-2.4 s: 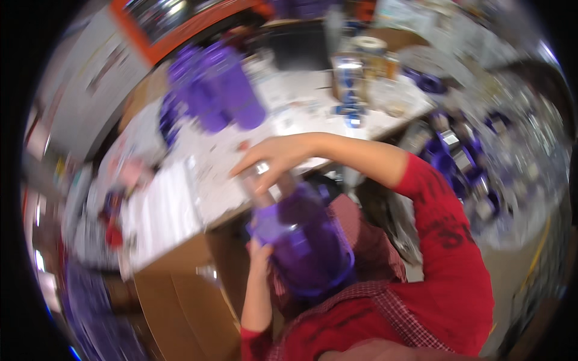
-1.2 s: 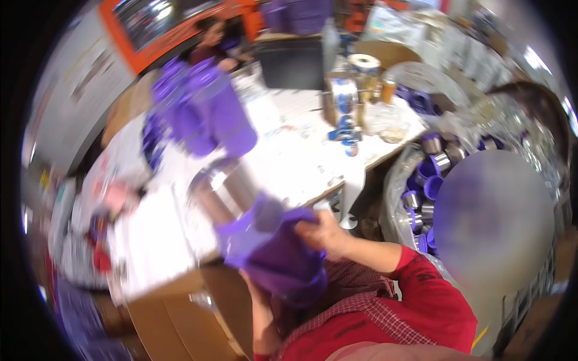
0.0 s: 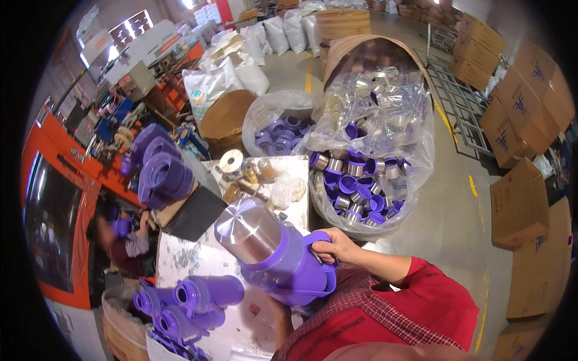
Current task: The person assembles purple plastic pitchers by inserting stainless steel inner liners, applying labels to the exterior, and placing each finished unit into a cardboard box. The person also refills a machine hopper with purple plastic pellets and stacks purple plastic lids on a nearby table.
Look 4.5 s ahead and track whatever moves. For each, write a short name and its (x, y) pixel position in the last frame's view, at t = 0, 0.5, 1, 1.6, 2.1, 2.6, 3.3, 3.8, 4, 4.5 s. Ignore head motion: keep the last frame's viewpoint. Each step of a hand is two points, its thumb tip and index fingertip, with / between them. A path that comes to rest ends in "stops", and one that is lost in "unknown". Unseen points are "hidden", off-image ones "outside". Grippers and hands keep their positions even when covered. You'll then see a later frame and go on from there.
purple pitcher with steel cap: (280, 257) (288, 192) (375, 105) (493, 146) (503, 126) (480, 108) (446, 56) (420, 32) (406, 16) outside
left hand: (260, 289)/(267, 274) (263, 242)/(271, 229) (279, 243)/(290, 236) (440, 155)/(436, 148) (474, 128)/(471, 119) (472, 101)/(471, 100) (439, 51)/(436, 53) (420, 31)/(417, 29) (409, 21)/(406, 18) (387, 14)/(385, 11)
right hand: (312, 244)/(318, 254) (319, 168)/(319, 180) (440, 94)/(427, 108) (528, 166)/(520, 169) (525, 140)/(519, 141) (505, 100)/(503, 98) (454, 46)/(450, 48) (427, 25)/(426, 28) (417, 17)/(416, 16) outside

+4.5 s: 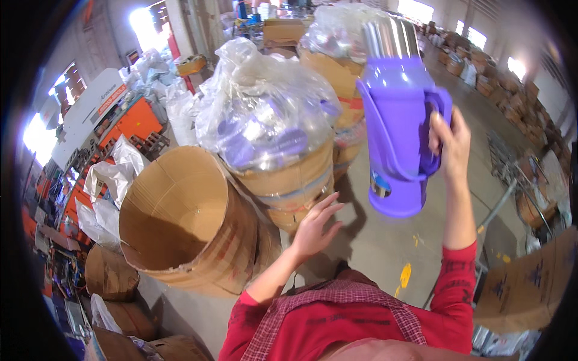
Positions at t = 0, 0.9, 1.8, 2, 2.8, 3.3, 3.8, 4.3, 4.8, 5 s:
purple pitcher with steel cap: (397, 126) (260, 75) hidden hidden hidden hidden hidden hidden hidden hidden
left hand: (340, 226)/(343, 207) (286, 245)/(278, 240) outside outside unknown
right hand: (430, 114)/(430, 116) (262, 107)/(251, 96) outside outside unknown

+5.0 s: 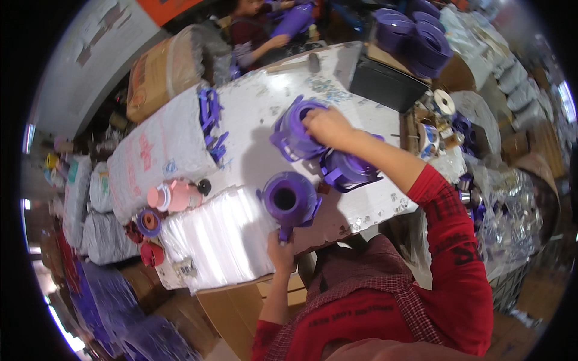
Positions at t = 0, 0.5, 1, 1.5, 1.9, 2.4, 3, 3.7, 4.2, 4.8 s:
uncapped purple pitcher: (302, 131) (333, 148) (333, 148) hidden hidden hidden hidden hidden hidden hidden
left hand: (291, 233)/(281, 229) (328, 243)/(317, 235) (452, 304)/(453, 301) (499, 282)/(500, 280) (524, 258)/(524, 256) (542, 206)/(540, 203) (534, 129)/(532, 127) (514, 68)/(513, 67) (491, 34)/(489, 33) (476, 12)/(474, 11)
right hand: (309, 132)/(309, 126) (418, 239)/(417, 227) (477, 306)/(478, 302) (498, 298)/(498, 295) (519, 279)/(519, 278) (543, 203)/(542, 201) (546, 116)/(544, 112) (524, 85)/(522, 84) (499, 37)/(497, 36) outside

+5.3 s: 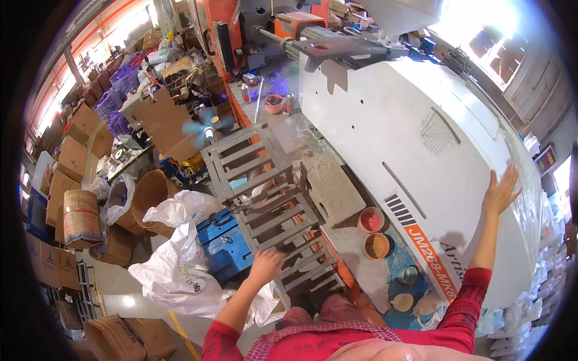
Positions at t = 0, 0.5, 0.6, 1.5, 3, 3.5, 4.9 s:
left hand: (282, 265)/(284, 258) (309, 203)/(312, 195) (294, 198)/(296, 190) outside unknown
right hand: (494, 172)/(511, 164) (486, 190)/(503, 179) (487, 182)/(503, 173) unknown

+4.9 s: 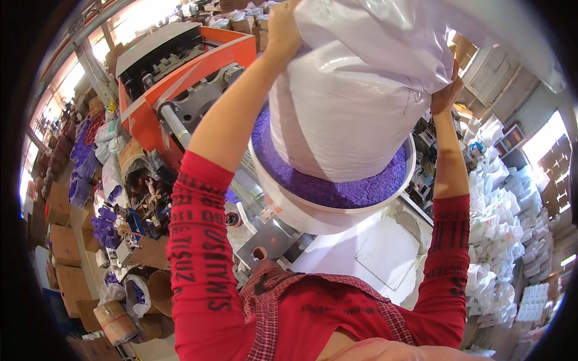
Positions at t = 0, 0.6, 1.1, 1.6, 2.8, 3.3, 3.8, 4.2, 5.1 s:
white sack of purple pellets: (357, 90) (363, 105) (350, 119) (350, 119) hidden hidden hidden hidden hidden
left hand: (298, 0)/outside (326, 21)/(325, 49) (304, 213)/(309, 197) (288, 180)/(296, 161) (329, 316)/(336, 315) (333, 342)/(334, 342) (361, 358)/(363, 357) outside outside
right hand: (442, 65)/(440, 61) (438, 79)/(437, 68) (438, 219)/(436, 207) (327, 321)/(334, 317) outside outside outside outside outside

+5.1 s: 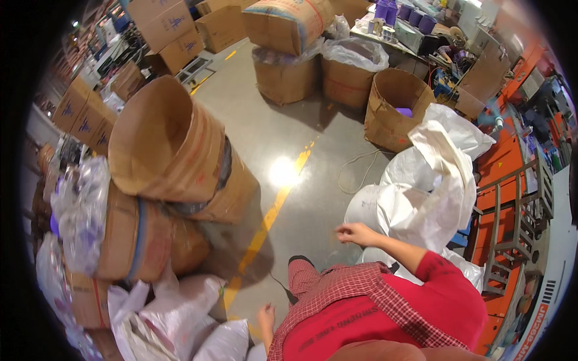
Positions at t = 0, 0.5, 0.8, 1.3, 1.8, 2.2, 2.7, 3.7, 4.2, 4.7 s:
round open cardboard bin: (397, 108) (397, 108) (397, 108) (397, 108) (397, 108) (397, 108) (397, 108) (406, 110) (395, 119) (407, 78)
left hand: (271, 306)/(267, 303) (268, 119)/(268, 119) (236, 96)/(236, 98) (195, 94)/(194, 97) (221, 55)/(222, 57) (238, 57)/(240, 59) (275, 65)/(277, 68) (326, 64)/(327, 67) (332, 62)/(332, 64) (355, 59)/(356, 60)
right hand: (340, 237)/(338, 232) (318, 153)/(325, 156) (293, 85)/(297, 85) (253, 70)/(258, 73) (251, 69)/(251, 71) (238, 101)/(239, 105) (299, 86)/(300, 89) (373, 124)/(371, 127) (358, 123)/(358, 126) (381, 70)/(382, 70)

